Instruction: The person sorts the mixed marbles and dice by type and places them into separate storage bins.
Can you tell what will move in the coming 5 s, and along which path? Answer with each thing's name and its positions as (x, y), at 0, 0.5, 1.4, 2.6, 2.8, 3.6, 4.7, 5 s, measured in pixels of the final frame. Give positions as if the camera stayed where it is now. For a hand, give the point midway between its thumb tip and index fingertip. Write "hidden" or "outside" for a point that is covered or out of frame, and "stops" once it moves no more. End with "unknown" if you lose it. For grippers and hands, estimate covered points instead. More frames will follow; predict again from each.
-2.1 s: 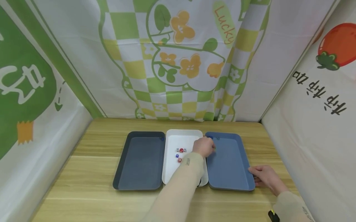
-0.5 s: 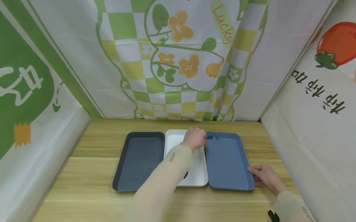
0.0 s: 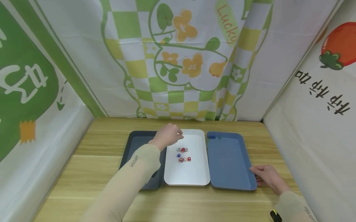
dark blue marble: hidden hidden hidden hidden hidden (163, 142) (179, 131) (192, 134)
left hand: (178, 136) (157, 137) (159, 139) (157, 140) (157, 139) (160, 141) (175, 132) (187, 134)

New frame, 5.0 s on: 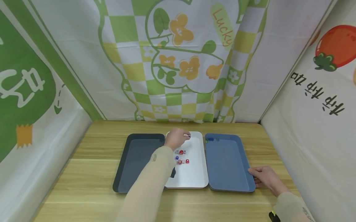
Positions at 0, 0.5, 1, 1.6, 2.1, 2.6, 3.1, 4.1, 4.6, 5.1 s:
dark blue marble: (189, 136) (214, 141) (226, 152) (226, 158) (227, 158) (232, 141) stops
left hand: (185, 136) (206, 143) (219, 152) (220, 160) (218, 156) (200, 136) (172, 129) (154, 139) (156, 141) (158, 143)

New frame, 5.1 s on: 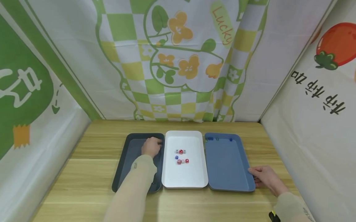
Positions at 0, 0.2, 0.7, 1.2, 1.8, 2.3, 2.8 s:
clear glass marble: (160, 143) (160, 144) (167, 134) (195, 137) (218, 148) (221, 156) hidden
left hand: (157, 142) (157, 142) (165, 135) (191, 137) (213, 148) (216, 155) unknown

